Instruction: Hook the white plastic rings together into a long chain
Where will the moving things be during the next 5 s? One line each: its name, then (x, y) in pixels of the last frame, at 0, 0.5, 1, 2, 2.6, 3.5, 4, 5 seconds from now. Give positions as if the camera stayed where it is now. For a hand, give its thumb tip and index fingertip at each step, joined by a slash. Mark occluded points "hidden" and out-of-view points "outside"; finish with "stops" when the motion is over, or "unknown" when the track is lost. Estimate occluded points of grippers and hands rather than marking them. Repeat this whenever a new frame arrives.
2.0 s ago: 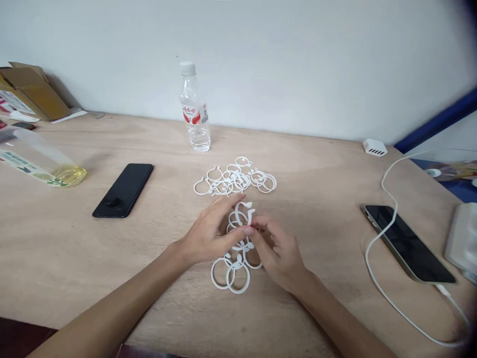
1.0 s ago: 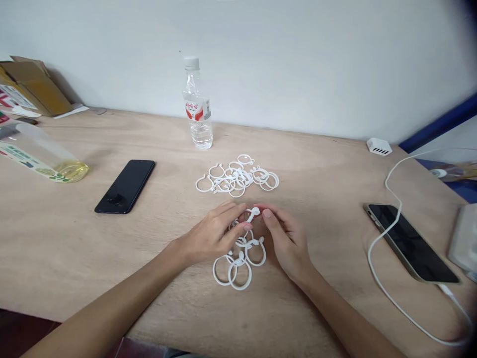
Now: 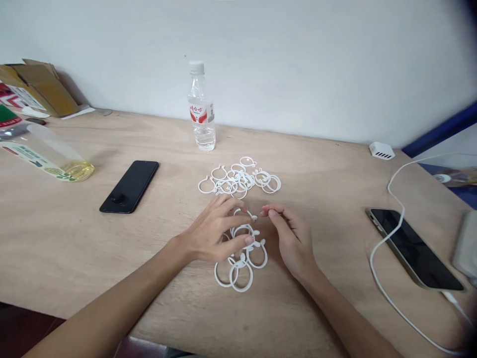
white plastic ring: hidden hidden (212, 185) (252, 219) (253, 230) (252, 230) (245, 218) hidden
white plastic ring: hidden hidden (253, 200) (253, 200) (253, 200) (253, 200) (253, 200) (264, 201)
left hand: (252, 236)/(255, 225) (219, 196)/(218, 195) (215, 188)/(217, 188) (255, 233)/(258, 207) (256, 239)/(262, 226) (257, 239)/(259, 229) (230, 228)/(247, 225) (248, 228)/(259, 214)
right hand: (270, 209)/(261, 211) (266, 213)/(256, 213) (266, 213)/(257, 212) (253, 230)/(244, 230) (268, 215)/(260, 226) (268, 215)/(265, 233) (262, 217)/(253, 213) (269, 207)/(266, 209)

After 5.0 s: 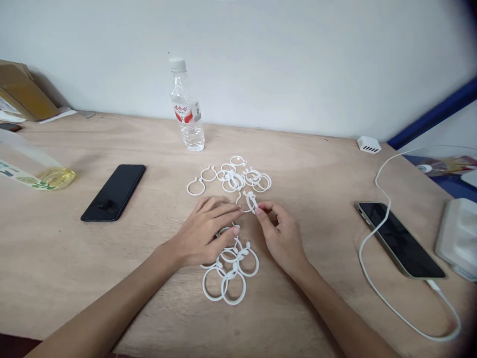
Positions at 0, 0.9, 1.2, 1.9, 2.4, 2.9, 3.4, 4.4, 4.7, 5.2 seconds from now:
white plastic ring: (251, 202) (258, 199) (235, 214) (237, 216) (239, 222) (237, 224) hidden hidden hidden hidden
white plastic ring: (244, 203) (244, 203) (244, 203) (244, 203) (244, 203) (244, 203) (244, 203) (240, 217) (238, 220) (235, 220)
left hand: (238, 230)/(249, 214) (236, 228)/(246, 221) (240, 229)/(235, 196) (240, 227)/(241, 207) (240, 233)/(244, 213) (240, 235)/(244, 216) (241, 243)/(246, 226) (236, 229)/(246, 201) (237, 234)/(246, 202) (237, 232)/(244, 208)
right hand: (258, 207)/(256, 209) (265, 204)/(262, 204) (246, 219)/(243, 221) (253, 212)/(247, 210) (253, 214)/(247, 220) (251, 215)/(245, 223) (254, 216)/(243, 214) (257, 211)/(249, 203) (252, 212)/(247, 213) (249, 217)/(242, 214)

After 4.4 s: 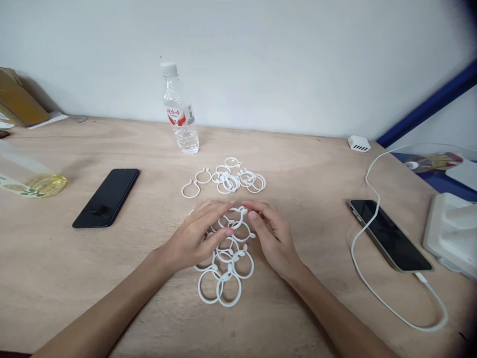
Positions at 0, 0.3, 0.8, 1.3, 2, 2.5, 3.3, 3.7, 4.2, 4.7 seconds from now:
white plastic ring: (234, 218) (231, 221) (229, 221) (228, 225) (225, 240) (225, 240) (225, 240) hidden hidden hidden
white plastic ring: (190, 190) (190, 190) (190, 190) (190, 190) (190, 190) (189, 191) (199, 188) (236, 220) (230, 222) (237, 224)
left hand: (230, 230)/(239, 202) (231, 235)/(239, 203) (231, 233)/(237, 209) (233, 234)/(238, 213) (190, 203)/(198, 208) (189, 201)/(199, 195) (201, 196)/(198, 197) (229, 231)/(229, 230) (235, 231)/(237, 212) (224, 194)/(230, 187)
right hand: (251, 211)/(242, 204) (246, 213)/(241, 214) (243, 218)/(235, 215) (244, 219)/(236, 224) (246, 222)/(238, 227) (246, 220)/(240, 223) (245, 218)/(240, 223) (248, 214)/(239, 207) (245, 216)/(236, 214) (249, 215)/(238, 217)

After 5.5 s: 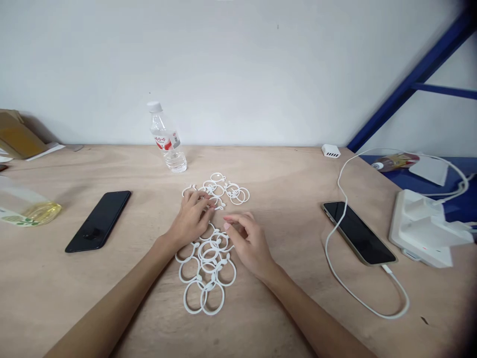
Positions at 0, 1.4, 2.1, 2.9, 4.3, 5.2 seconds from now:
white plastic ring: (211, 201) (223, 220) (224, 223) hidden hidden hidden
white plastic ring: hidden hidden (210, 200) (207, 207) (218, 231) hidden
left hand: (212, 207)/(214, 207) (226, 227)/(231, 213) (211, 208)/(213, 204) (210, 210)/(210, 199) (208, 204)/(212, 198) (200, 198)/(198, 202)

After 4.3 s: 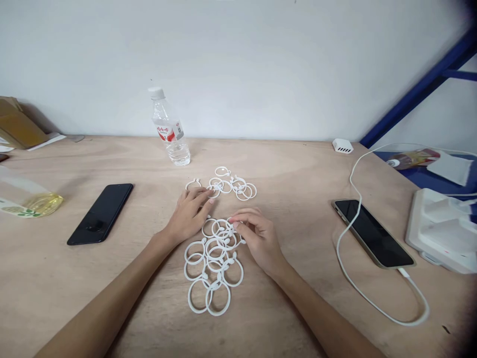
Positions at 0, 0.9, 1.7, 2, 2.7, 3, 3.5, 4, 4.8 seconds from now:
white plastic ring: hidden (208, 196) (203, 186) (205, 188) (219, 204) (229, 209) (228, 212) (227, 213) (230, 210)
white plastic ring: hidden hidden hidden hidden hidden (196, 195) (196, 195) (196, 195) (207, 199)
left hand: (212, 199)/(216, 193) (203, 193)/(202, 197) (201, 192)/(197, 182) (204, 193)/(205, 182) (220, 209)/(221, 186) (231, 218)/(233, 198) (235, 221)/(233, 204) (204, 196)/(210, 191) (211, 203)/(211, 201)
right hand: (235, 220)/(228, 222) (240, 213)/(230, 220) (236, 215)/(229, 222) (235, 216)/(228, 223) (240, 211)/(234, 203) (242, 210)/(233, 203) (245, 213)/(235, 215) (242, 214)/(233, 212) (240, 212)/(238, 216)

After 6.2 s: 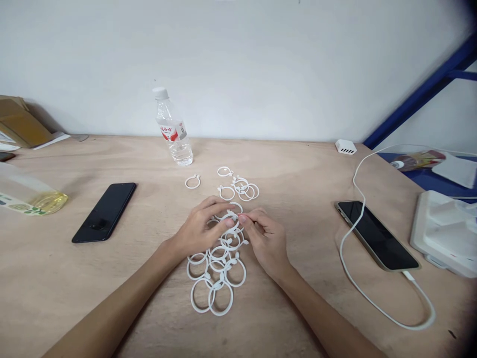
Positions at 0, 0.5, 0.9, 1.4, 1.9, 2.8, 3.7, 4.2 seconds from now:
white plastic ring: (227, 219) (218, 232) (214, 232) (214, 232) hidden hidden hidden hidden
white plastic ring: (227, 193) (227, 193) (211, 202) (208, 196) (235, 213) (237, 217) hidden hidden
white plastic ring: (192, 182) (192, 182) (192, 182) (192, 182) (192, 182) (192, 182) (197, 190) (222, 206)
left hand: (231, 216)/(236, 208) (218, 206)/(226, 199) (220, 206)/(210, 202) (218, 200)/(209, 195) (240, 227)/(240, 224) (244, 227)/(235, 222) (203, 194)/(201, 195) (226, 210)/(225, 197)
right hand: (242, 215)/(236, 222) (231, 226)/(226, 230) (234, 223)/(229, 226) (235, 222)/(230, 225) (247, 207)/(239, 205) (244, 214)/(240, 218) (241, 217)/(235, 220) (253, 205)/(245, 203)

